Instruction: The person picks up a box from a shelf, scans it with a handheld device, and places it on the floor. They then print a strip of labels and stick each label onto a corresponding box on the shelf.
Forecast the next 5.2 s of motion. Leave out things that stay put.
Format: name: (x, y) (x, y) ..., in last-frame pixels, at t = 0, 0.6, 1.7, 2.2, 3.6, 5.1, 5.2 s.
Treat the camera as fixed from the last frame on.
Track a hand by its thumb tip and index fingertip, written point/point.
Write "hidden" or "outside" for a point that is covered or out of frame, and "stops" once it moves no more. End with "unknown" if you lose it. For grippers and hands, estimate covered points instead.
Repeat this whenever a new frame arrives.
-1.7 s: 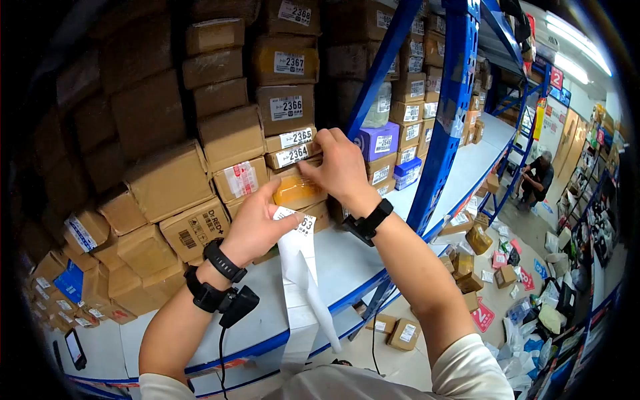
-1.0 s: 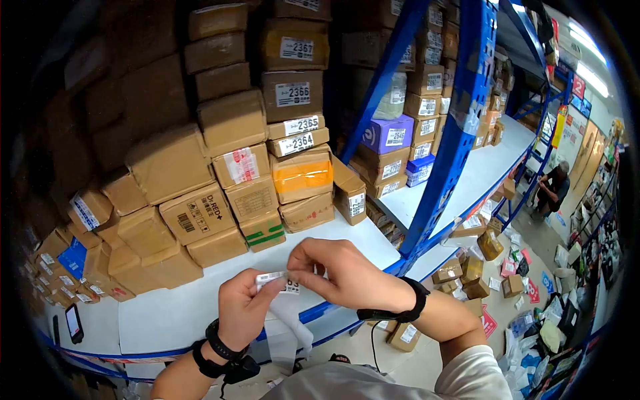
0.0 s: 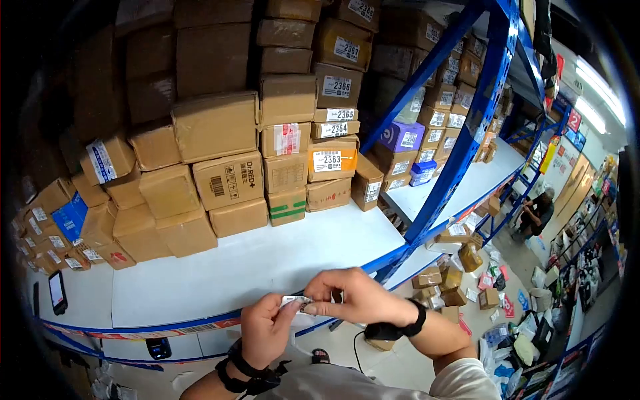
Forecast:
white label backing strip: (298, 320) (276, 358) (256, 209) (262, 182) (281, 210) (276, 253) (270, 246)
label 2362: (296, 302) (327, 196) stops
label 2361: hidden (279, 335) outside outside stops
label 2360: hidden hidden (250, 118) (266, 73) (285, 5) stops
left hand: (296, 301)/(294, 306) (277, 332)/(276, 311) (249, 103)/(262, 105) (267, 55)/(255, 77) (244, 73)/(263, 116) (271, 155)/(281, 157) (273, 149)/(281, 155)
right hand: (312, 300)/(316, 292) (337, 193)/(354, 191) outside outside (294, 35)/(305, 39) (307, 56)/(319, 52) (307, 70)/(317, 67)

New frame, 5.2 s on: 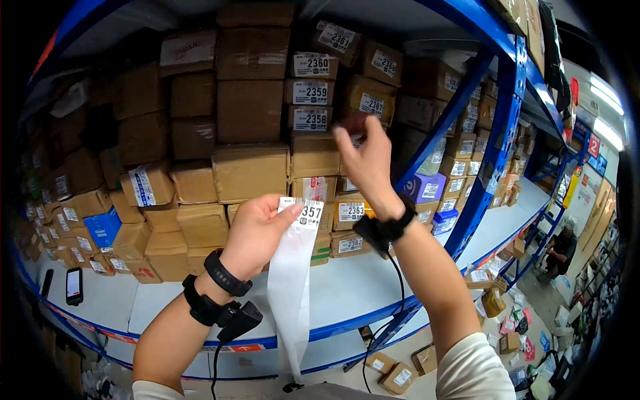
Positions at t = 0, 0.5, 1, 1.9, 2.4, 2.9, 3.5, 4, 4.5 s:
white label backing strip: (290, 285) (284, 280) (300, 293) (300, 312) (297, 334) (289, 351) (295, 352) (275, 377) (263, 347)
label 2357: (301, 212) (280, 207) (317, 169) (313, 153) stops
label 2356: hidden hidden hidden (322, 212) (313, 190) stops
label 2355: hidden hidden hidden hidden (302, 297) (317, 226) (314, 219) stops
label 2354: hidden hidden hidden hidden hidden (297, 324) (298, 326) (303, 256) (312, 254)
label 2353: hidden hidden hidden hidden hidden hidden hidden (281, 352) (268, 317)
left hand: (300, 202)/(306, 207) (285, 207)/(289, 202) (280, 212)/(290, 243) (286, 248)/(293, 270) (297, 296)/(303, 292) (281, 305)/(291, 321) (293, 325)/(292, 328) (279, 350)/(279, 343) (262, 311)/(268, 294)
right hand: (332, 130)/(341, 127) (299, 200)/(301, 202) (314, 172)/(332, 161) (318, 214)/(333, 207) (318, 231)/(332, 225) (315, 230)/(329, 219) (305, 330)/(310, 319) (312, 256)/(315, 244) (304, 135)/(334, 136)

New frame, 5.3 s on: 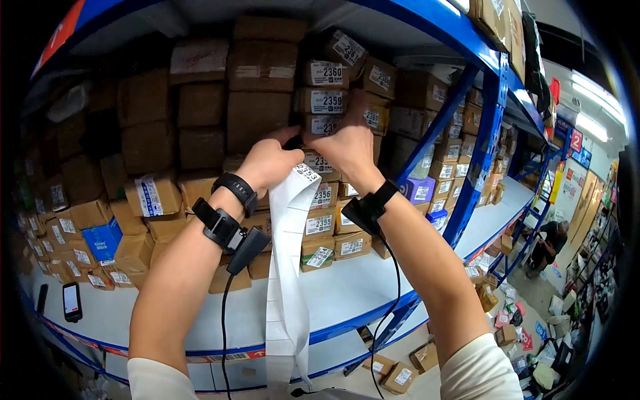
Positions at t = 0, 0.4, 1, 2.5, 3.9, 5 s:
white label backing strip: (289, 275) (293, 271) (296, 264) (280, 324) (216, 270) (197, 291)
label 2361: (347, 48) (347, 48) (347, 48) (321, 47) hidden hidden
label 2353: (305, 174) (304, 173) (306, 168) (272, 275) (266, 28) (271, 30)
small cardboard box 2361: (344, 51) (344, 51) (344, 51) (320, 50) hidden hidden
left hand: (301, 151)/(296, 134) (305, 155)/(303, 154) (305, 150)/(304, 161) (265, 269)/(272, 263) (187, 133)/(218, 195) (192, 227)/(210, 229)
right hand: (304, 131)/(338, 117) (320, 138)/(345, 114) (331, 134)/(337, 119) (333, 66)/(330, 33) (267, 26)/(287, 29) (270, 20)/(304, 13)

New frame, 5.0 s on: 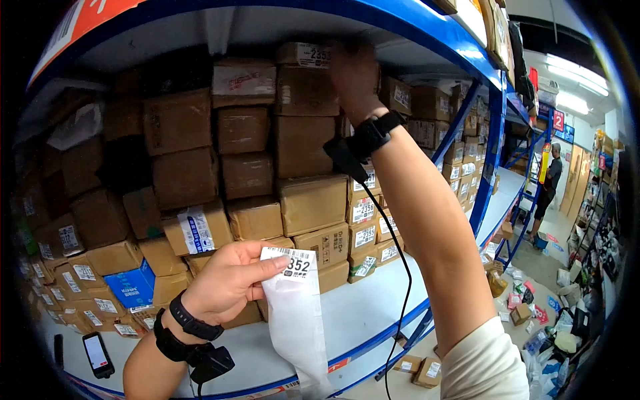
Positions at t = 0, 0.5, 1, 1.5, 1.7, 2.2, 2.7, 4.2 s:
white label backing strip: (298, 320) (290, 321) (301, 271) (303, 301) (307, 302) (312, 308) (328, 334) outside
label 2352: (289, 263) (283, 262) (289, 169) (308, 93) stops
label 2351: hidden hidden hidden (291, 229) (299, 219) (301, 150) stops
label 2350: hidden hidden hidden hidden hidden (304, 257) (327, 290) (303, 213)
left hand: (284, 257)/(294, 256) (276, 252)/(286, 256) (271, 173)/(279, 213) (282, 220)/(291, 217) (295, 216)/(300, 217) (295, 249)/(299, 244) (306, 297)/(318, 315) (312, 387)/(310, 387)
right hand: (315, 45)/(343, 39) (318, 61)/(337, 43) (300, 156)/(304, 158) (320, 115)/(335, 116) (308, 214)/(314, 209) (313, 144)/(323, 138) (333, 290)/(335, 280) (329, 391)/(329, 379)

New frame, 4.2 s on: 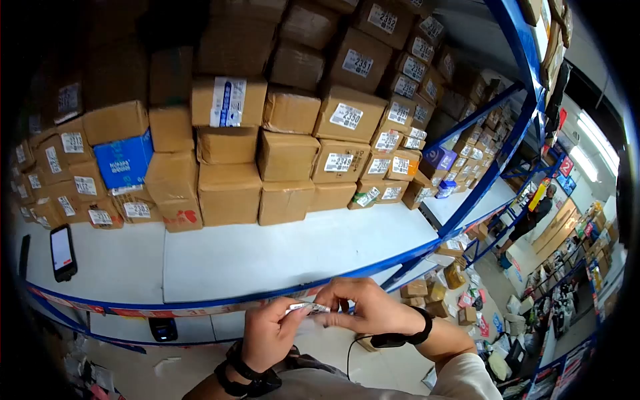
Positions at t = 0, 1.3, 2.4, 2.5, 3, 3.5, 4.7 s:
white label backing strip: (308, 328) (259, 226) (264, 246) (253, 248) (265, 243) (266, 249) (260, 268)
label 2348: (307, 308) (332, 200) stops
label 2347: hidden (294, 116) outside outside outside stops
label 2346: hidden hidden hidden (279, 153) (292, 149) (303, 22) (305, 22)
label 2345: hidden hidden hidden hidden hidden (275, 164) (293, 64)
left hand: (304, 306)/(300, 306) (287, 104)/(289, 119) (236, 97)/(273, 150) (249, 122)/(271, 147) (285, 141)/(291, 143) (254, 129)/(266, 154) (263, 182)/(267, 172)
right hand: (324, 312)/(326, 298) (320, 87)/(324, 67) outside outside (319, 46)/(320, 41) (306, 24)/(316, 25) (310, 67)/(326, 60)

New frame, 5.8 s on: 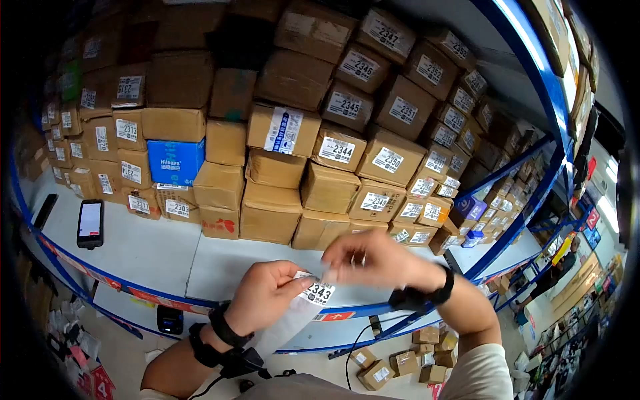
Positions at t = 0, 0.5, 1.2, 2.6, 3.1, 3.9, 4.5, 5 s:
white label backing strip: (288, 325) (284, 346) (299, 344) (226, 243) (215, 177) (215, 227) (215, 262) (216, 270)
label 2343: (315, 289) (328, 198) (330, 197) (330, 197) (330, 197) hidden hidden hidden
label 2342: hidden (302, 315) (317, 259) (318, 232) stops
label 2340: hidden hidden hidden (254, 165) (274, 82) (309, 28) stops
label 2339: hidden hidden hidden hidden hidden (258, 149) (288, 77) (288, 77)
label 2338: hidden hidden hidden hidden hidden hidden (246, 212) (270, 130)
left hand: (309, 279)/(309, 278) (292, 301)/(293, 300) (292, 307)/(290, 322) (246, 147)/(258, 149) (265, 61)/(243, 94) (252, 142)/(252, 154) (238, 201)/(249, 194) (221, 202)/(226, 222)
right hand: (330, 266)/(337, 255) (330, 197)/(351, 199) (323, 261)/(334, 258) outside (281, 64)/(288, 70) (252, 144)/(271, 144) (274, 155)/(292, 151) (272, 137)/(292, 135)

